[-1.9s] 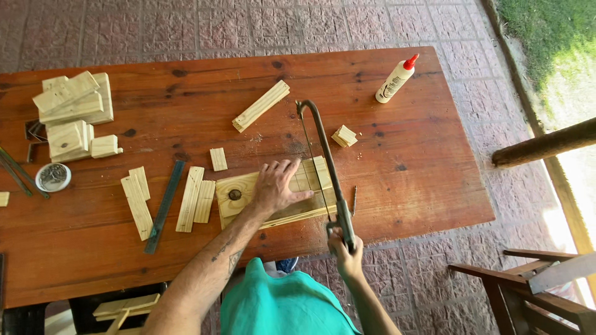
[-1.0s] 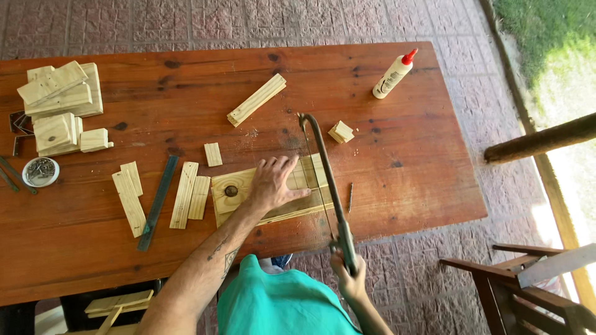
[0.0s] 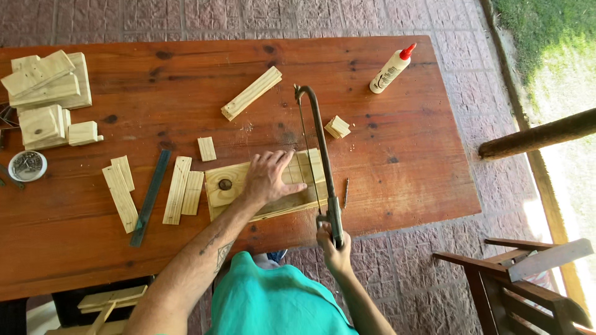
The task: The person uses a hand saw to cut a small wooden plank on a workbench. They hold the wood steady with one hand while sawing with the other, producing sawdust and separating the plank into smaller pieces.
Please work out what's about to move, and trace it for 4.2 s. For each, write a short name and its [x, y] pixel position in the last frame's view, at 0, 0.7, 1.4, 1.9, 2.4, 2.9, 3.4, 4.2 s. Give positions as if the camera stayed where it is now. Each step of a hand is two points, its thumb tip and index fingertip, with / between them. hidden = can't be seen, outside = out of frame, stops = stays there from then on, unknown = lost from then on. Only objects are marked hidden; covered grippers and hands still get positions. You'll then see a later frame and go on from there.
metal hacksaw: [326, 162] [332, 192] [318, 157] [319, 169] [325, 163] [325, 160] [325, 173] [321, 159]
right hand: [321, 231]/[326, 242] [332, 264]/[338, 276] [318, 223]/[320, 240] [317, 233]/[326, 248] [323, 228]/[326, 241] [322, 227]/[319, 242] [322, 243]/[317, 241] [315, 227]/[318, 244]

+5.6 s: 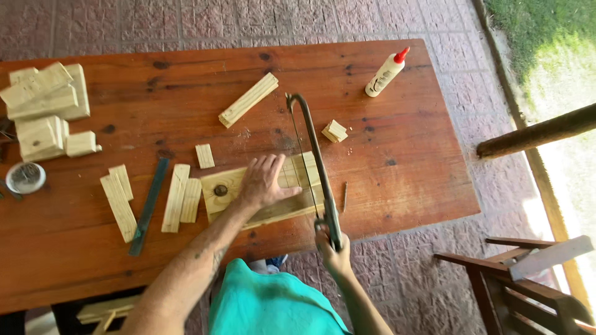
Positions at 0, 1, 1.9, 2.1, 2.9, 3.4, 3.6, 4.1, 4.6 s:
metal hacksaw: [320, 167] [321, 175] [329, 191] [326, 184] [330, 197] [331, 194] [315, 170] [319, 161] [319, 162]
right hand: [319, 232]/[315, 233] [321, 242]/[321, 250] [331, 261]/[339, 274] [325, 250]/[318, 247] [328, 269]/[339, 278] [330, 265]/[334, 276] [316, 238]/[321, 251] [317, 225]/[316, 239] [318, 225]/[324, 236]

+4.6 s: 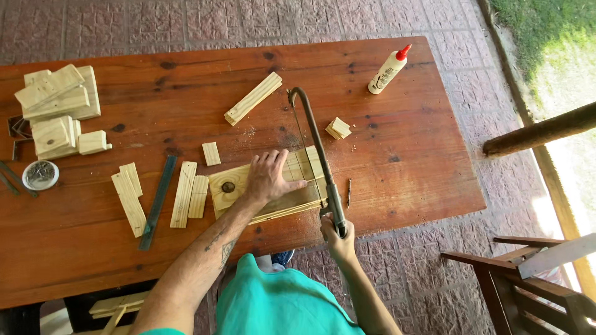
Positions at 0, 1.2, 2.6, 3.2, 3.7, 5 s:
metal hacksaw: [323, 158] [333, 193] [331, 190] [332, 187] [337, 196] [334, 199]
right hand: [323, 220]/[329, 231] [335, 262]/[348, 276] [335, 261]/[344, 276] [332, 259]/[339, 269] [337, 263]/[343, 276] [336, 267]/[352, 280]

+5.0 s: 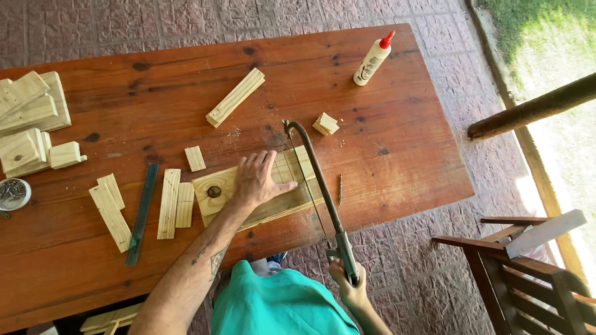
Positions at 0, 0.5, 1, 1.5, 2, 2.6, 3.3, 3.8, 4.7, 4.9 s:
metal hacksaw: [327, 197] [323, 185] [316, 171] [309, 162] [322, 182] [327, 200] [309, 168] [372, 173] [348, 184] [332, 189]
pine plank with dark knot and pencil lines: [253, 180] [252, 178] [251, 179] [250, 180] [253, 179] [252, 179] [252, 180] [249, 178] [229, 180] [240, 184]
left hand: [297, 187]/[273, 150] [296, 185]/[273, 150] [295, 186]/[271, 150] [293, 186]/[271, 155] [295, 185]/[271, 151] [296, 186]/[272, 155] [297, 187]/[273, 151] [287, 167]/[266, 157] [263, 160]/[253, 160] [274, 167]/[264, 163]
right hand: [332, 267]/[348, 278] [328, 255]/[327, 259] [323, 239]/[323, 244] [314, 229]/[323, 242] [329, 252]/[329, 252] [332, 266]/[344, 283] [312, 230]/[323, 247] [365, 253]/[358, 256] [349, 250]/[350, 268] [345, 262]/[350, 279]

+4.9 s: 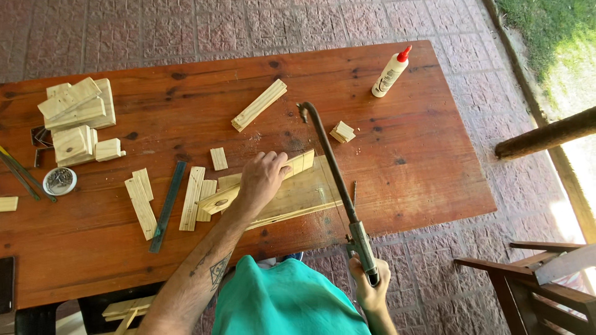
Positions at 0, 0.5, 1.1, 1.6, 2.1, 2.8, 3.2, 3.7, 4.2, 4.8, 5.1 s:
metal hacksaw: [343, 190] [336, 189] [337, 191] [339, 184] [341, 181] [310, 150] [307, 140] [328, 169] [309, 142] [307, 131] [313, 138]
left hand: [290, 169]/[281, 164] [292, 170]/[291, 158] [296, 171]/[282, 168] [294, 169]/[283, 169] [292, 168]/[284, 171] [291, 174]/[287, 172] [292, 170]/[285, 170] [291, 164]/[285, 167] [296, 175]/[287, 171] [296, 173]/[290, 171] [296, 178]/[290, 175]
right hand: [353, 261]/[357, 279] [351, 265]/[363, 285] [356, 265]/[373, 286] [365, 259]/[379, 287] [367, 243]/[384, 268] [329, 201]/[330, 221] [320, 199]/[321, 219] [351, 230]/[358, 251] [325, 196]/[329, 216] [322, 186]/[327, 207] [323, 200]/[327, 219]

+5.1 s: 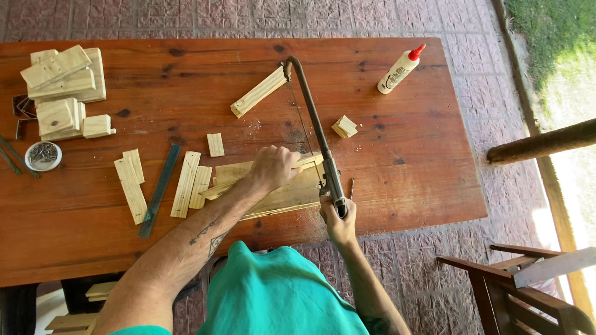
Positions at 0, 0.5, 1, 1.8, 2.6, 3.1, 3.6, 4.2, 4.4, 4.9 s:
metal hacksaw: [319, 133] [327, 134] [346, 169] [337, 189] [324, 154] [332, 156] [332, 158] [336, 192] [335, 169] [338, 170]
left hand: [296, 172]/[290, 168] [296, 166]/[279, 165] [308, 182]/[294, 152] [316, 194]/[302, 150] [314, 189]/[301, 152] stops
right hand: [324, 198]/[326, 218] [333, 215]/[333, 234] [353, 248]/[348, 256] [341, 256]/[341, 271] [325, 219]/[326, 235] [330, 223]/[331, 238] [332, 223]/[331, 232] [338, 259]/[342, 276] [335, 232]/[330, 230] [336, 235]/[334, 241]

